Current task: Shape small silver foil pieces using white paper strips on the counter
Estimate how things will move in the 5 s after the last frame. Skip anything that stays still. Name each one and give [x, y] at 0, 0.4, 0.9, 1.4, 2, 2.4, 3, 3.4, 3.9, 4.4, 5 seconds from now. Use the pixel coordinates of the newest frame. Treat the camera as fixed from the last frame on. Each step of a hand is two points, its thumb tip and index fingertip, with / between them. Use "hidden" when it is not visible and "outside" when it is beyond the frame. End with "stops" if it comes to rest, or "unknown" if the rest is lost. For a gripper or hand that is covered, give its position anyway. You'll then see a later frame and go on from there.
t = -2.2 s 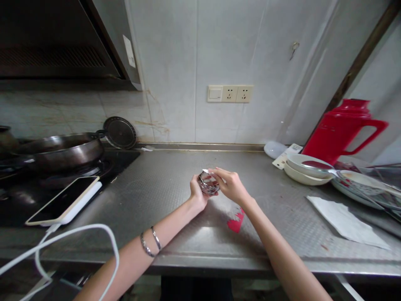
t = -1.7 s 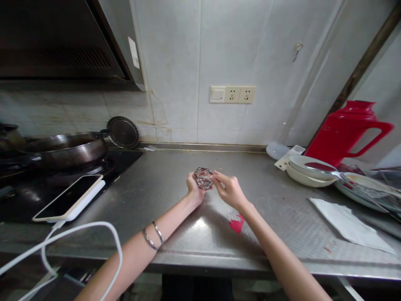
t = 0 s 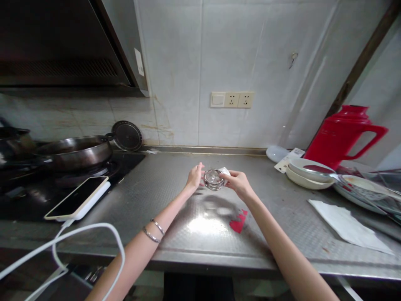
small white wipe: [224, 172] [223, 173] [222, 172] [224, 171] [212, 173] [218, 168] [210, 173] [219, 168] [211, 173] [210, 172] [215, 174]
left hand: [203, 163]/[205, 167] [227, 193]/[213, 173] [216, 186]/[206, 169] [219, 195]/[211, 173] [218, 195]/[211, 171] [215, 193]/[209, 171] [219, 195]/[212, 172] [220, 196]/[213, 170] [223, 194]/[214, 172] [222, 193]/[215, 173] [220, 187]/[211, 174]
right hand: [219, 174]/[219, 175] [218, 175]/[218, 178] [223, 169]/[221, 172] [225, 169]/[225, 173] [216, 177]/[209, 172] [222, 171]/[216, 170] [217, 180]/[210, 175] [222, 169]/[217, 167] [219, 176]/[212, 175] [215, 177]/[209, 172] [219, 172]/[212, 172]

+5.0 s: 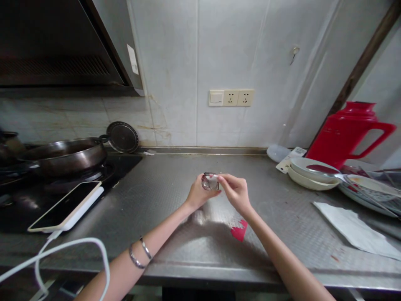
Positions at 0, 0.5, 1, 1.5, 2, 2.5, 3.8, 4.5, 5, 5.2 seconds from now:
bunch of silver bangles: [210, 181] [207, 179] [213, 177] [208, 180] [210, 181] [208, 180] [208, 181] [206, 181] [200, 175] [199, 174]
small white wipe: [215, 179] [212, 172] [216, 165] [205, 172] [217, 168] [212, 175] [213, 171] [217, 172] [206, 175] [214, 167]
left hand: [221, 192]/[211, 177] [219, 187]/[208, 176] [223, 185]/[214, 172] [219, 185]/[211, 175] [220, 187]/[211, 178] [216, 184]/[209, 175] [218, 195]/[208, 173] [217, 192]/[205, 173] [211, 183]/[199, 170] [210, 184]/[198, 167]
right hand: [219, 177]/[212, 176] [217, 174]/[211, 172] [221, 164]/[216, 163] [213, 177]/[204, 173] [222, 168]/[215, 169] [218, 175]/[213, 180] [215, 172]/[209, 174] [223, 170]/[216, 170] [213, 179]/[207, 178] [220, 171]/[214, 167]

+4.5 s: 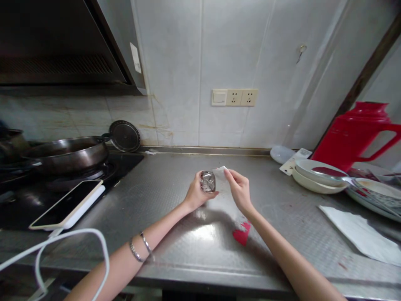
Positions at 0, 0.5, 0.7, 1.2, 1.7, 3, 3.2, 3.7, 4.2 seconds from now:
bunch of silver bangles: [208, 181] [202, 175] [201, 175] [207, 181] [213, 190] [210, 183] [211, 184] [210, 183] [207, 179]
small white wipe: [219, 173] [208, 176] [217, 168] [209, 172] [206, 175] [216, 176] [218, 171] [214, 177] [203, 184]
left hand: [219, 193]/[206, 174] [213, 184]/[201, 170] [212, 185]/[199, 168] [218, 193]/[205, 173] [221, 201]/[213, 178] [221, 192]/[208, 180] [224, 193]/[210, 181] [221, 192]/[209, 182] [215, 189]/[209, 184]
right hand: [225, 171]/[218, 171] [215, 180]/[209, 179] [222, 172]/[217, 168] [216, 178]/[210, 174] [215, 179]/[207, 177] [221, 174]/[215, 178] [222, 171]/[217, 173] [218, 177]/[212, 177] [209, 191]/[200, 188]

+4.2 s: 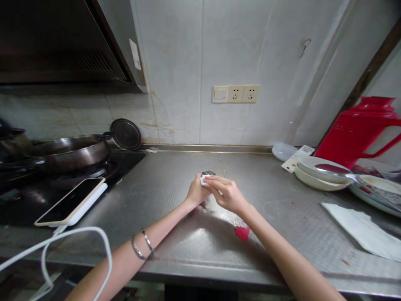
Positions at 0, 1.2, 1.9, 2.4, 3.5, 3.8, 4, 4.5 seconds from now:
bunch of silver bangles: [207, 176] [210, 177] [212, 182] [214, 183] [214, 183] [209, 184] [209, 179] [212, 179]
small white wipe: [204, 181] [216, 169] [216, 171] [217, 170] [214, 172] [207, 179] [206, 181] [216, 171]
left hand: [216, 187]/[210, 181] [222, 185]/[211, 174] [221, 197]/[210, 167] [222, 199]/[213, 172] [223, 197]/[212, 175] [222, 194]/[212, 176] [219, 193]/[208, 173] [225, 193]/[213, 173]
right hand: [209, 188]/[201, 186] [216, 175]/[211, 169] [216, 172]/[210, 175] [220, 172]/[215, 172] [219, 175]/[212, 172] [211, 187]/[203, 183] [210, 189]/[203, 186] [220, 173]/[215, 170]

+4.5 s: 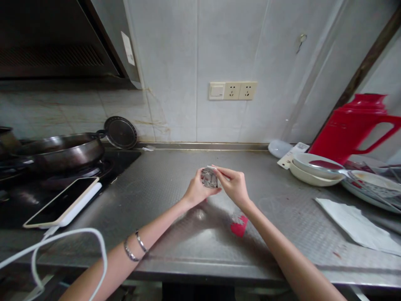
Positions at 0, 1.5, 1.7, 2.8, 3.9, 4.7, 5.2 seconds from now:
bunch of silver bangles: [209, 177] [203, 172] [201, 171] [210, 174] [208, 177] [208, 178] [212, 184]
small white wipe: [212, 169] [205, 174] [205, 177] [219, 168] [218, 172] [211, 170] [213, 170]
left hand: [221, 190]/[209, 171] [212, 182]/[204, 171] [211, 180]/[203, 169] [218, 194]/[202, 160] [218, 193]/[208, 167] [218, 192]/[207, 169] [220, 200]/[212, 174]
right hand: [216, 171]/[211, 167] [212, 183]/[202, 177] [212, 182]/[204, 180] [213, 172]/[211, 166] [215, 171]/[213, 174] stops

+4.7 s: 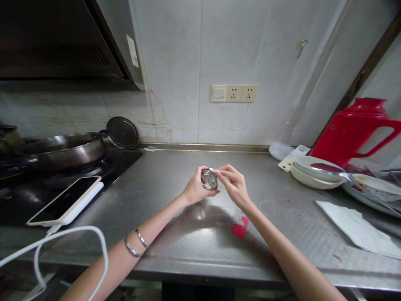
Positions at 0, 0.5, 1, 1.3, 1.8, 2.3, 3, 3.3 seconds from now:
small white wipe: [213, 171] [215, 171] [210, 178] [210, 171] [207, 176] [204, 177] [208, 172] [209, 174]
left hand: [220, 193]/[209, 170] [221, 201]/[214, 175] [219, 195]/[210, 173] [221, 193]/[212, 174] [217, 184]/[206, 173] [216, 187]/[206, 173] [218, 181]/[210, 176] [216, 182]/[207, 173]
right hand: [219, 174]/[212, 174] [220, 173]/[213, 173] [215, 178]/[207, 180] [217, 176]/[209, 171] [215, 183]/[204, 177] [214, 185]/[202, 181] [216, 179]/[209, 174] [218, 179]/[209, 176]

